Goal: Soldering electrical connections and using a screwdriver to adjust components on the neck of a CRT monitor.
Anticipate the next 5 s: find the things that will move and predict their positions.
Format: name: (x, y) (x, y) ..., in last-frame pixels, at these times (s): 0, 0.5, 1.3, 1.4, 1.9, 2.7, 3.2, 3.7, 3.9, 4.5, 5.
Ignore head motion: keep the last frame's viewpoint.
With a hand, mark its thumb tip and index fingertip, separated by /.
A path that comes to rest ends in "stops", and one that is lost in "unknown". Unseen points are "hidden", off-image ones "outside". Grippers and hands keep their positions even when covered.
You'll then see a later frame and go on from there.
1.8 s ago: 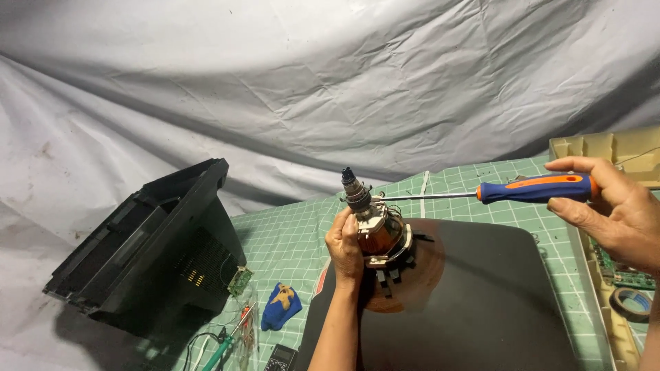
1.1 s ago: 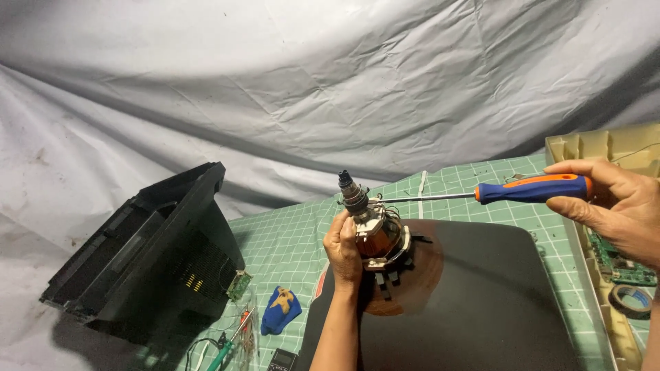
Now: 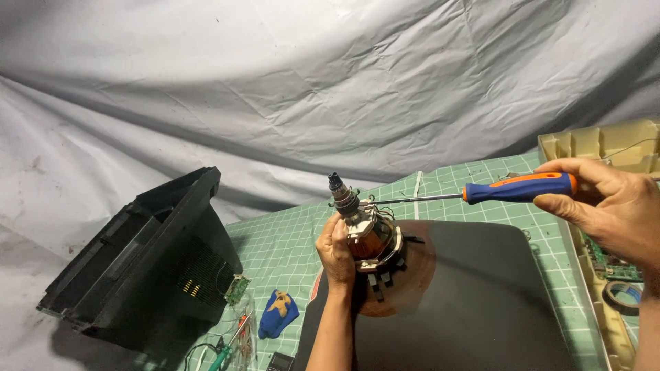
right hand: (541, 206)/(543, 171) (535, 202)/(541, 177) (539, 190)/(547, 184) (539, 189)/(548, 185) (540, 210)/(534, 179) (544, 202)/(546, 168) (539, 185)/(553, 175) (538, 204)/(530, 177) (541, 210)/(531, 174) (538, 208)/(545, 171) (532, 195)/(552, 182)

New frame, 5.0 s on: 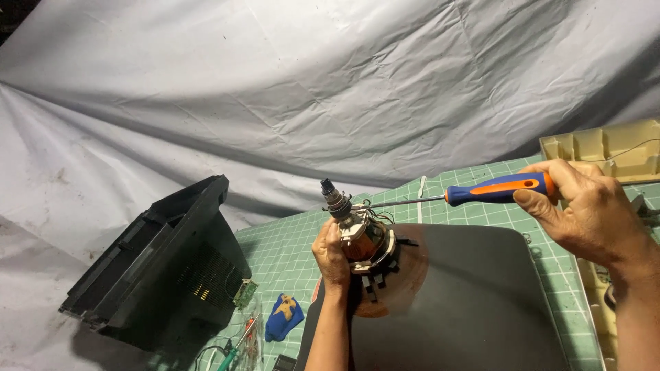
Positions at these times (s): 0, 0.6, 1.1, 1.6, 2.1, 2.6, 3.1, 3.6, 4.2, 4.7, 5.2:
right hand: (515, 198)/(536, 185) (509, 198)/(512, 171) (507, 205)/(516, 164) (509, 207)/(521, 169) (507, 196)/(522, 189) (513, 216)/(508, 182) (506, 205)/(512, 179) (511, 183)/(534, 207) (507, 205)/(512, 170) (502, 199)/(520, 176) (508, 185)/(521, 179)

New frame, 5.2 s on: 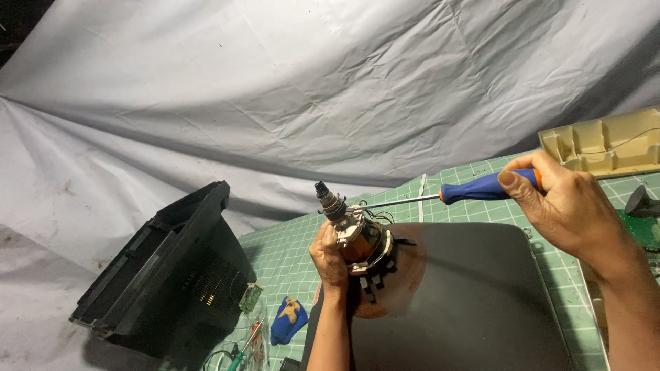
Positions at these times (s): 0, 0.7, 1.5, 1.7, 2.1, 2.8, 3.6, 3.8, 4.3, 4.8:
right hand: (501, 181)/(516, 174) (493, 181)/(512, 184) (494, 203)/(497, 167) (492, 200)/(498, 169) (498, 173)/(524, 194) (500, 197)/(496, 163) (493, 195)/(505, 160) (493, 193)/(514, 157) (495, 187)/(522, 184) (499, 207)/(505, 179)

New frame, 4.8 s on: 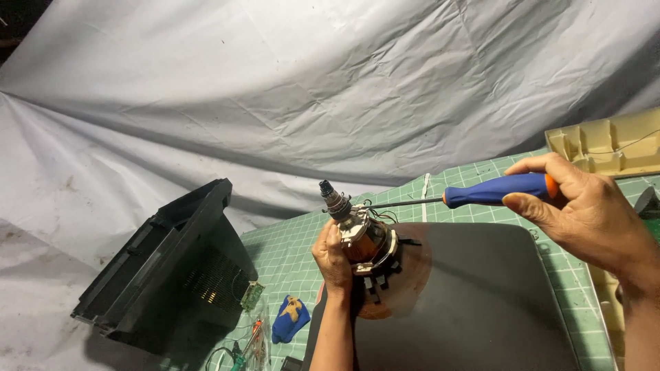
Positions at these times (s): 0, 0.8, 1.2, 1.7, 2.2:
left hand: (334, 231)/(341, 213) (345, 222)/(343, 216) (338, 230)/(336, 212) (347, 229)/(347, 214) (344, 229)/(346, 215)

